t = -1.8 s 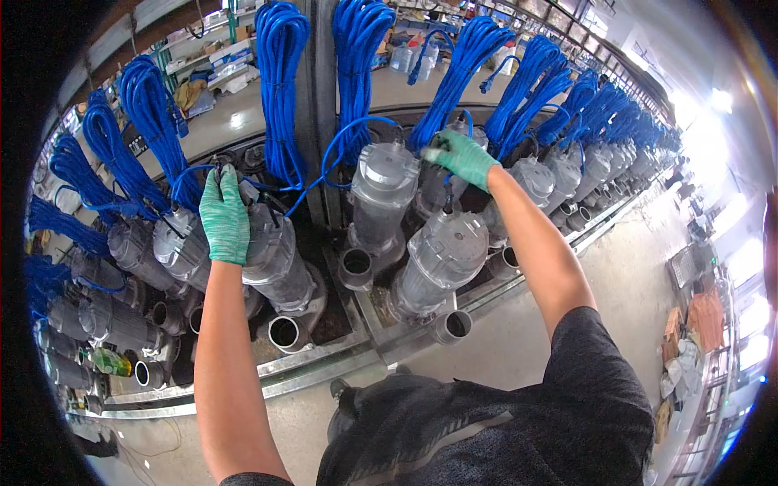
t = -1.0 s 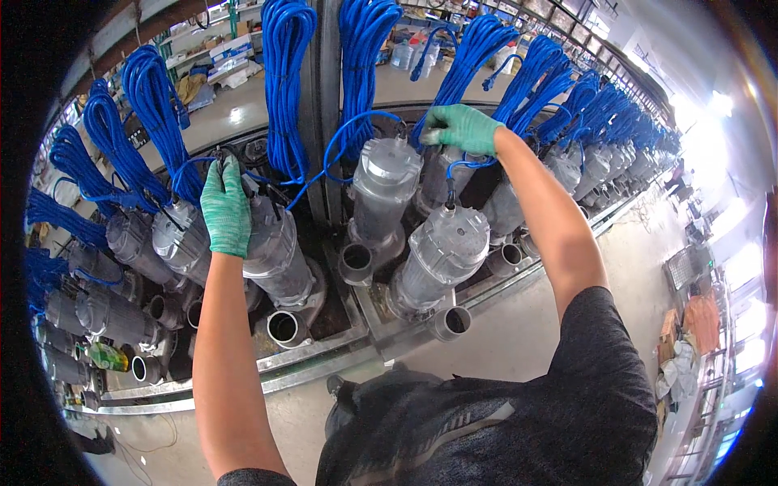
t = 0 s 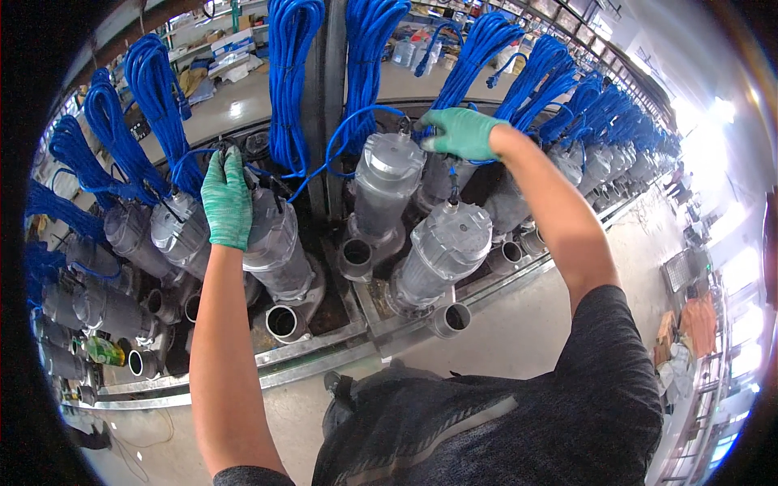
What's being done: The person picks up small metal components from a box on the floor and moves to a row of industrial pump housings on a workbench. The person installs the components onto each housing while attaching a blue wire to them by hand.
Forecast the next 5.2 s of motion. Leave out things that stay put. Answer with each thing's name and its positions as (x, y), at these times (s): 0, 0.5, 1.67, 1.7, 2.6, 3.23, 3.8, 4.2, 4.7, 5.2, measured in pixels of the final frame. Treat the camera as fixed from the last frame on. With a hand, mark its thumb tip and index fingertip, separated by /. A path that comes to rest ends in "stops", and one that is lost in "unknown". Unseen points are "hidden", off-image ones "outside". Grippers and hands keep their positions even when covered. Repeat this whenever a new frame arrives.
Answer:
small gray metal component: (427, 131) (433, 113) (430, 115) (430, 114) (428, 124) (438, 128) (436, 132) (434, 134) (457, 133) (452, 134)
right hand: (427, 144)/(423, 123) (428, 120)/(436, 118) (422, 128)/(427, 118) (424, 129)/(429, 118) (425, 135)/(429, 125) (436, 137)/(435, 124) (437, 138)/(434, 133) (427, 131)/(445, 148) (451, 134)/(469, 151) (438, 135)/(462, 139)

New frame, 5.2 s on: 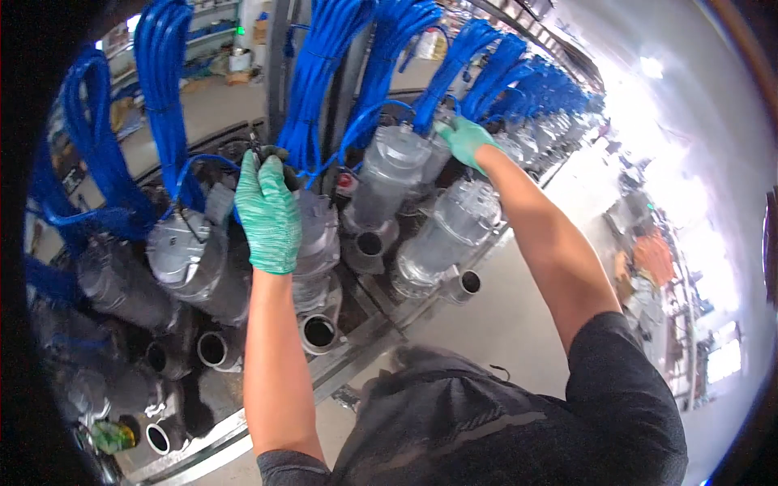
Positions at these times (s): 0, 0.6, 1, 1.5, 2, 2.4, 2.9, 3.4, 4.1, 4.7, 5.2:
small black component: (261, 156) (437, 223) (475, 237) (490, 199) (454, 177) (448, 178) (443, 180) stops
small gray metal component: (444, 122) (440, 232) (509, 221) (521, 189) (480, 164) (466, 161) (471, 171) (467, 171) (468, 171) (493, 149) (474, 155)
left hand: (266, 156)/(278, 153) (422, 223)/(422, 191) (475, 228)/(457, 228) (495, 202)/(489, 199) (457, 175)/(452, 168) (453, 176)/(445, 168) (447, 178)/(441, 172) stops
right hand: (435, 123)/(449, 125) (444, 250)/(440, 225) (511, 224)/(505, 213) (524, 193)/(511, 184) (487, 171)/(477, 164) (472, 169)/(464, 161) (474, 181)/(463, 170) (467, 184)/(461, 172) (476, 183)/(462, 175) (503, 163)/(480, 140) (484, 158)/(472, 148)

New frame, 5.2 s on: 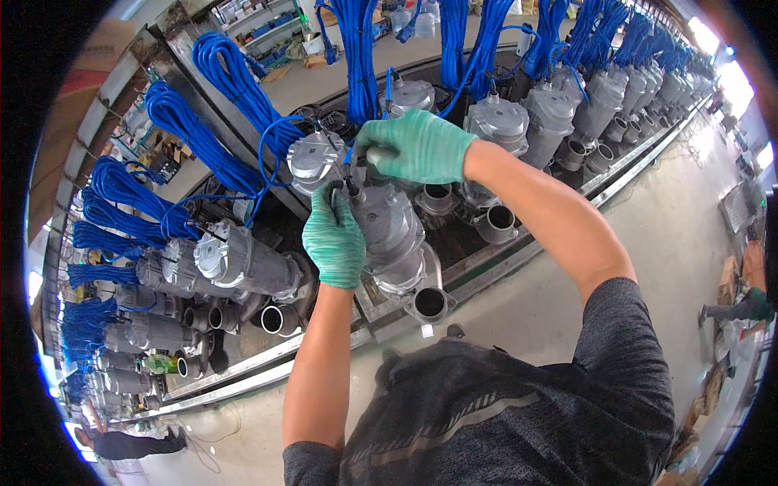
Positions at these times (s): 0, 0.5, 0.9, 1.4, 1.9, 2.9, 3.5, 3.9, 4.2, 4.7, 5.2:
small black component: (333, 198) (309, 170) (315, 172) (305, 174) (297, 177) stops
left hand: (337, 193)/(334, 186) (314, 166)/(316, 161) (323, 166)/(319, 160) (313, 166)/(310, 159) (306, 170)/(305, 164) (304, 175)/(298, 163) (303, 174)/(298, 164) (307, 172)/(309, 162) (309, 172)/(306, 158) (313, 169)/(304, 160) (310, 173)/(300, 164)
right hand: (370, 162)/(371, 146) (382, 165)/(390, 148) (392, 187)/(373, 180) (368, 174)/(359, 163) (372, 176)/(354, 165) (355, 167)/(355, 147) (363, 169)/(360, 150) (347, 176)/(340, 161) (357, 173)/(359, 161) (371, 172)/(359, 161) (379, 168)/(365, 142)

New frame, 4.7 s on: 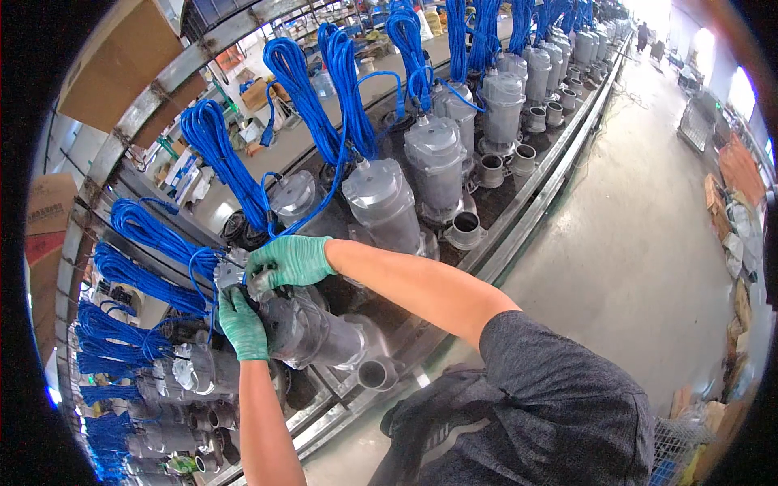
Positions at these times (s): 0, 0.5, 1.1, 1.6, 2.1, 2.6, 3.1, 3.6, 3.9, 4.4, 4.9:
small black component: (231, 295) (230, 298) (229, 299) (231, 295) (251, 269) (248, 271) (250, 271) (241, 284) (216, 312) (255, 325) (249, 299)
small gray metal component: (258, 282) (257, 281) (257, 284) (258, 287) (282, 269) (272, 263) (271, 262) (279, 262) (286, 274) (263, 327) (295, 148)
left hand: (234, 289)/(228, 281) (234, 291)/(227, 284) (233, 291)/(233, 282) (237, 291)/(239, 283) (257, 279)/(253, 274) (252, 277)/(244, 275) (262, 286)/(252, 276) (239, 283)/(238, 274) (195, 319)/(211, 293) (235, 337)/(250, 287) (246, 294)/(244, 289)
right hand: (260, 290)/(253, 281) (255, 292)/(247, 267) (253, 281)/(248, 262) (258, 293)/(268, 282) (269, 282)/(280, 263) (262, 269)/(280, 273) (263, 273)/(273, 265) (260, 267)/(283, 261) (268, 287)/(281, 262) (259, 337)/(252, 326) (294, 149)/(298, 143)

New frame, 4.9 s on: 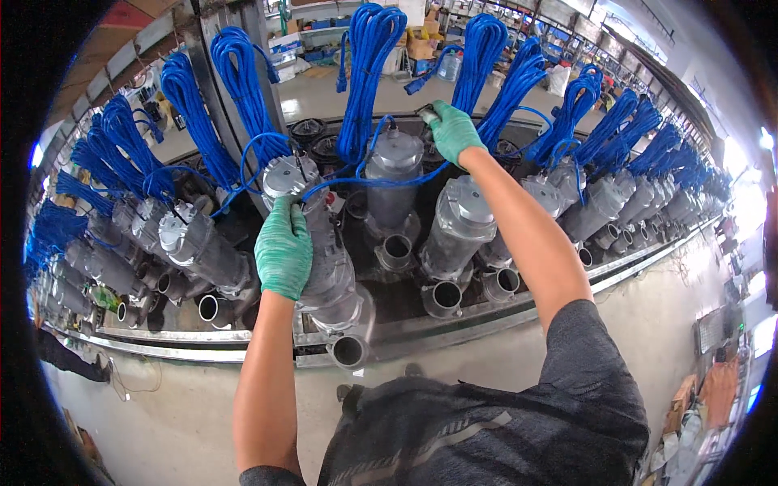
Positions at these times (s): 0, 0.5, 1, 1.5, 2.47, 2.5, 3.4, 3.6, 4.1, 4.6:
left hand: (295, 208)/(293, 201) (292, 208)/(292, 203) (293, 208)/(293, 202) (295, 208)/(294, 204) (294, 208)/(293, 201) (295, 208)/(293, 201) (295, 206)/(290, 198) (302, 208)/(299, 205) (308, 203)/(304, 204) (317, 206)/(308, 201)
right hand: (426, 113)/(431, 110) (425, 115)/(430, 109) (420, 128)/(427, 123) (416, 130)/(423, 129) (415, 115)/(420, 102) (418, 110)/(419, 100) (412, 117)/(419, 117) (423, 119)/(426, 109) (443, 100)/(446, 92) (446, 91)/(445, 88)

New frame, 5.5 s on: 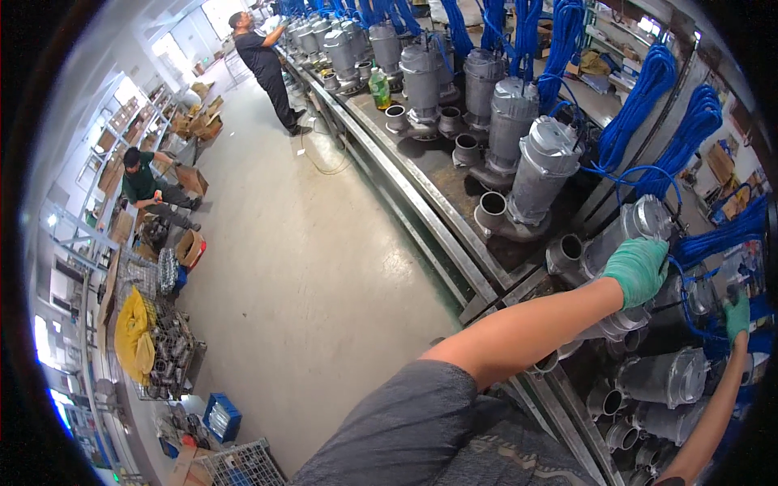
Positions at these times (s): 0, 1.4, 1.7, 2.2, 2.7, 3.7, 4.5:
left hand: (663, 264)/(657, 260) (664, 263)/(657, 258) (657, 263)/(653, 253) (651, 254)/(651, 242) (651, 256)/(650, 247) (645, 254)/(646, 248) (655, 266)/(652, 259)
right hand: (731, 299)/(739, 286) (727, 297)/(729, 285) (724, 290)/(730, 277) (715, 280)/(715, 279) (721, 276)/(719, 283) (715, 290)/(716, 288) (718, 290)/(719, 302)

